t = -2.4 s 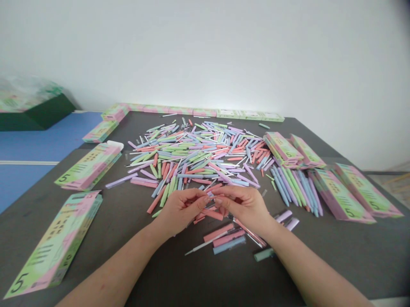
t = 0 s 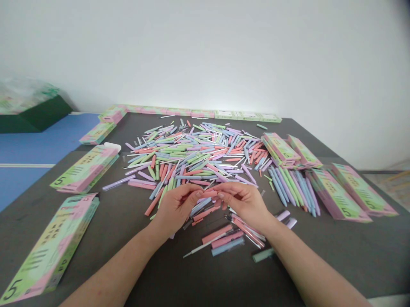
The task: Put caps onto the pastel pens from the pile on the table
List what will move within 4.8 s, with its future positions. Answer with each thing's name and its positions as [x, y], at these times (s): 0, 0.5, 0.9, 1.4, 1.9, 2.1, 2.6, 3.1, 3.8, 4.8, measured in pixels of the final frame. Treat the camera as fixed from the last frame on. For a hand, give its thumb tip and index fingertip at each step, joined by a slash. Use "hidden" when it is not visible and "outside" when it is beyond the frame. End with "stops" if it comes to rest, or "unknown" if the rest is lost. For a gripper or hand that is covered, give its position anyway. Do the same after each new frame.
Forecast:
pink pen barrel: [206, 194] [207, 194] [209, 197] [200, 188] [197, 185] [197, 185] [199, 188] [208, 194] [208, 199] [206, 199]
white ink refill: hidden hidden hidden hidden hidden [226, 159] [227, 169] [245, 177] [236, 184] [226, 190]
left hand: [201, 193]/[204, 194] [201, 191]/[204, 193] [210, 202]/[212, 202] [203, 188]/[204, 189] [200, 186]/[202, 190] [199, 186]/[201, 189] [202, 189]/[206, 187] [208, 198]/[212, 197] [213, 203]/[213, 202] [209, 200]/[211, 203]
right hand: [217, 194]/[211, 191] [217, 193]/[210, 190] [221, 190]/[217, 191] [235, 163]/[229, 162] [232, 167]/[228, 168] [233, 167]/[230, 168] [228, 181]/[227, 181] [236, 184]/[237, 181] [222, 196]/[219, 192] [230, 188]/[224, 186]

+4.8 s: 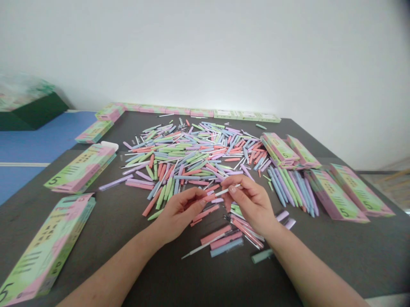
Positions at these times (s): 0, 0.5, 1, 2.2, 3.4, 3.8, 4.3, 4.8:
pink pen barrel: [204, 200] [205, 198] [201, 194] [197, 193] [198, 194] [199, 195] [202, 197] [204, 200]
white ink refill: [225, 191] [217, 191] [210, 190] [206, 186] [207, 187] [209, 189] [213, 191] [216, 194]
small metal spring: hidden hidden hidden hidden hidden [234, 172] [232, 177] [234, 182]
left hand: [208, 201]/[210, 204] [210, 202]/[214, 198] [205, 194]/[208, 191] [202, 193]/[206, 190] [203, 196]/[207, 191] [204, 198]/[208, 193] [208, 200]/[212, 200] [209, 203]/[214, 202]
right hand: [229, 189]/[223, 187] [220, 190]/[216, 192] [254, 164]/[249, 164] [249, 167]/[247, 168] [234, 177]/[233, 178] [235, 174]/[235, 175] [238, 179]/[237, 173] [240, 182]/[240, 175]

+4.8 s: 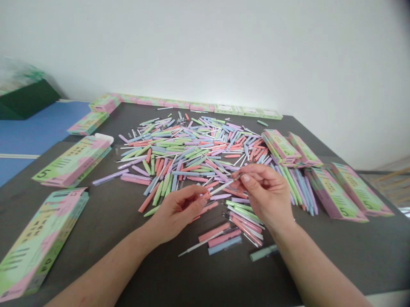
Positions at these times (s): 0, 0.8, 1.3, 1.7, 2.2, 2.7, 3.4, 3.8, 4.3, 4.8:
pink pen barrel: [203, 197] [204, 198] [204, 198] [205, 197] [195, 184] [192, 181] [197, 186] [202, 194] [203, 196] [203, 198]
white ink refill: [216, 191] [216, 192] [216, 191] [216, 190] [202, 179] [198, 176] [205, 181] [212, 188] [215, 191] [214, 195]
small metal spring: [235, 179] [227, 185] [224, 185] [223, 185] hidden hidden hidden hidden hidden hidden
pink tapered pen cap: hidden hidden hidden hidden [209, 186] [208, 186] [231, 169] [256, 167] [253, 173] [236, 185]
left hand: [208, 200]/[213, 200] [209, 201]/[213, 198] [209, 201]/[214, 199] [210, 200]/[212, 202] [200, 186]/[203, 187] [197, 182]/[201, 182] [201, 190]/[205, 187] [206, 197]/[209, 196] [208, 199]/[210, 199] [207, 204]/[210, 200]
right hand: [242, 179]/[242, 172] [229, 187]/[229, 180] [225, 186]/[227, 182] [224, 186]/[223, 181] [236, 170]/[233, 170] [215, 187]/[211, 184] [233, 177]/[225, 170] [248, 172]/[250, 173] [246, 178]/[246, 173] [230, 192]/[230, 186]

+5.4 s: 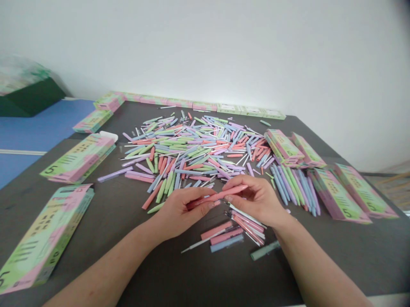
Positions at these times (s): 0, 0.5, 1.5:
right hand: [227, 200]/[225, 192] [222, 196]/[230, 205] [230, 197]/[226, 190]

